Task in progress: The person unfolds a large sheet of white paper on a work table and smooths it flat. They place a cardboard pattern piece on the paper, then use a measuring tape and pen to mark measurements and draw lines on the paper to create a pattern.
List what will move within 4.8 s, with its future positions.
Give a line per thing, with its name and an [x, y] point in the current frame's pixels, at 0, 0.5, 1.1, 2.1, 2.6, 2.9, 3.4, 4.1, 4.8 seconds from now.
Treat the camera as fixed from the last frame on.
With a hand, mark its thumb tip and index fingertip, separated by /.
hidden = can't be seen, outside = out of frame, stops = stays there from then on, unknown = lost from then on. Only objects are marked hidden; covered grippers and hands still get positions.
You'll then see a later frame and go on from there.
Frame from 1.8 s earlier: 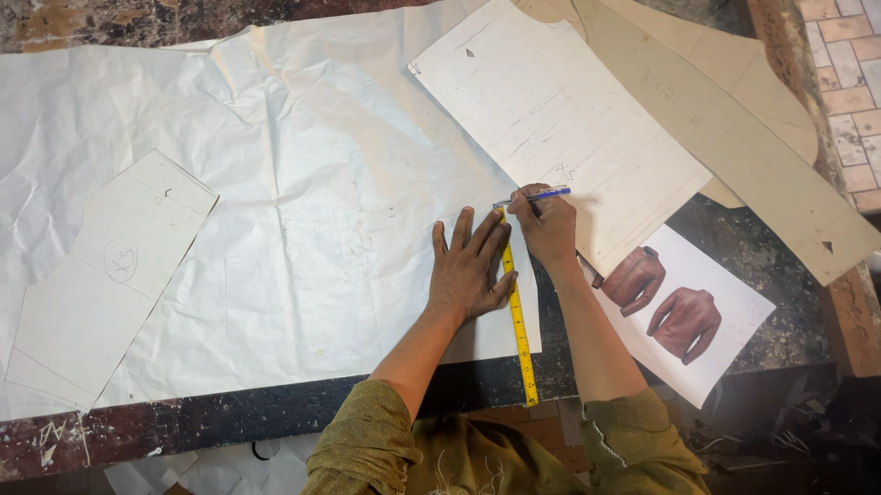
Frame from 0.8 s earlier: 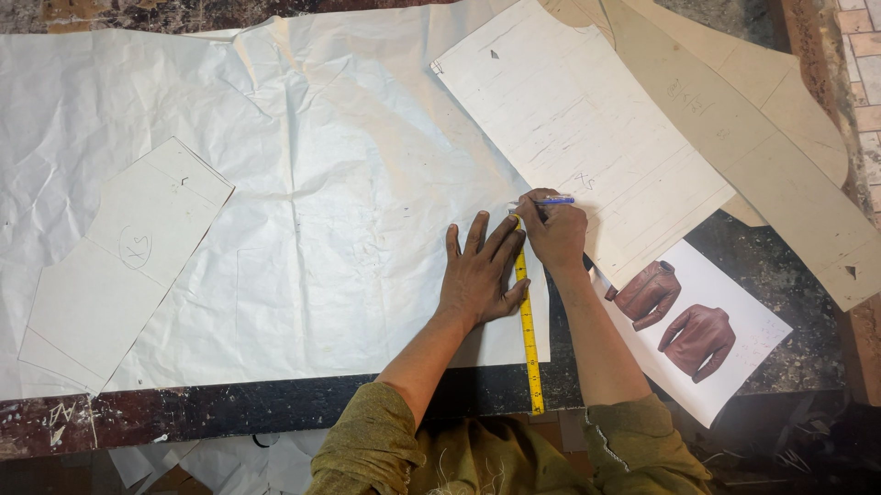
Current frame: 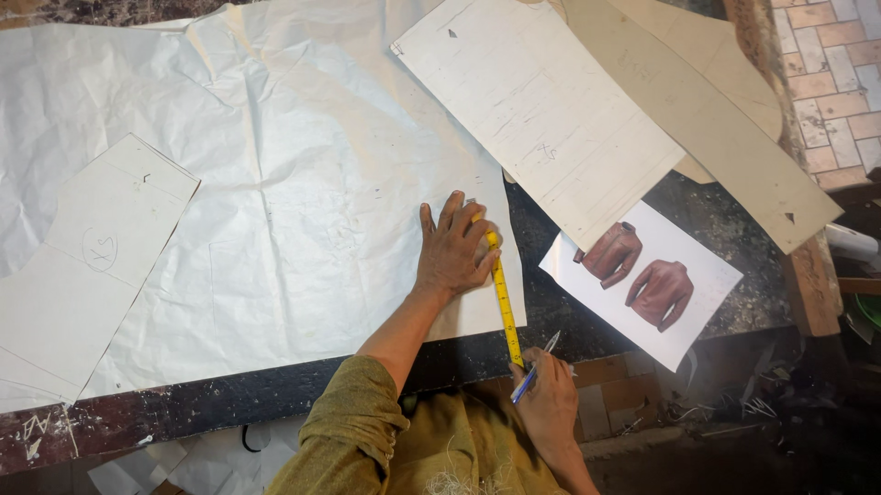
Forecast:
yellow and white measuring tape: [504, 300] [463, 349] [390, 371] [276, 336] [208, 314] [191, 307] [190, 304] [173, 295] [165, 294]
blue pen: [535, 367] [545, 380] [544, 326] [453, 339] [382, 356] [361, 363] [352, 364] [325, 359] [305, 365]
left hand: [495, 255]/[488, 227] [419, 320]/[404, 326] [263, 390]/[246, 405] [70, 319]/[48, 309] [22, 254]/[18, 250] [15, 263]/[10, 246] [79, 290]/[57, 258] [37, 238]/[35, 231] [97, 299]/[81, 266]
right hand: [510, 365]/[529, 350] [520, 383]/[530, 370] [518, 336]/[530, 320] [425, 343]/[435, 326] [357, 345]/[374, 331] [337, 341]/[355, 332] [328, 350]/[344, 337] [308, 339]/[319, 343] [290, 348]/[302, 346]

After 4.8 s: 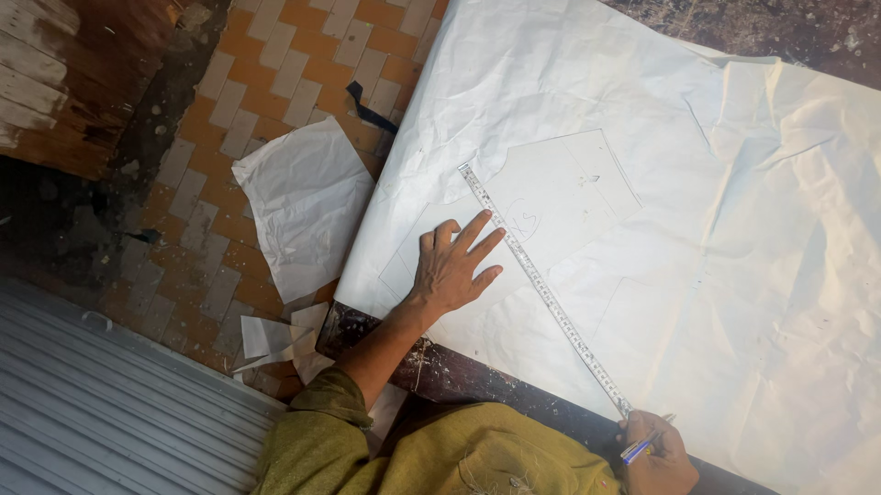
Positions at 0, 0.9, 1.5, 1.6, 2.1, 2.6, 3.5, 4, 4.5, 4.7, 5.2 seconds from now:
yellow and white measuring tape: [544, 293] [545, 293] [560, 341] [574, 369] [600, 399] [593, 396] [603, 403] [643, 417] [644, 415] [656, 425] [680, 448]
blue pen: [644, 440] [646, 441] [715, 473] [744, 491] outside [765, 492] [761, 489] outside outside outside outside
left hand: [498, 269]/[500, 233] [518, 271]/[502, 235] [527, 323]/[524, 312] [536, 350]/[531, 342] [561, 391]/[556, 384] [549, 386]/[547, 381] [553, 408]/[577, 401] [554, 404]/[574, 398] [563, 414]/[582, 400] [645, 450]/[668, 435] outside
right hand: [636, 414]/[637, 414] [636, 417]/[639, 414] [704, 445]/[711, 443] [732, 462]/[739, 461] [765, 467]/[773, 472] [753, 463]/[762, 469] [758, 466]/[765, 465] outside outside outside outside

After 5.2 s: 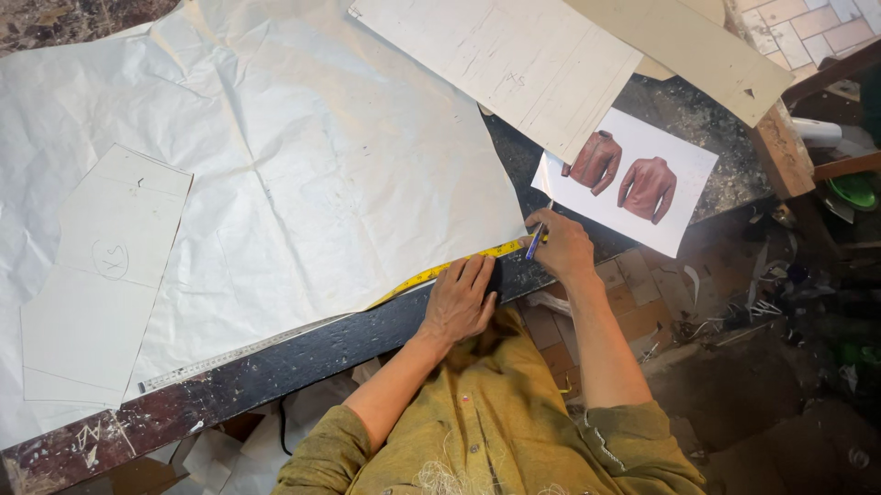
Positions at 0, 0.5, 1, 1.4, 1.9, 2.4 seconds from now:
yellow and white measuring tape: [361, 311] [379, 302] [377, 302] [365, 312] stops
blue pen: [538, 237] [543, 239] [664, 231] [603, 261] [591, 256] [594, 254]
printed picture of brown jackets: [626, 177] [626, 177] [603, 184] [536, 206] [528, 199] [533, 196]
left hand: [492, 296]/[489, 257] [509, 288]/[497, 254] stops
right hand: [521, 244]/[531, 226] [528, 244]/[536, 226] [639, 229]/[661, 207] [578, 261]/[596, 235] [570, 257]/[584, 228] [570, 255]/[588, 230]

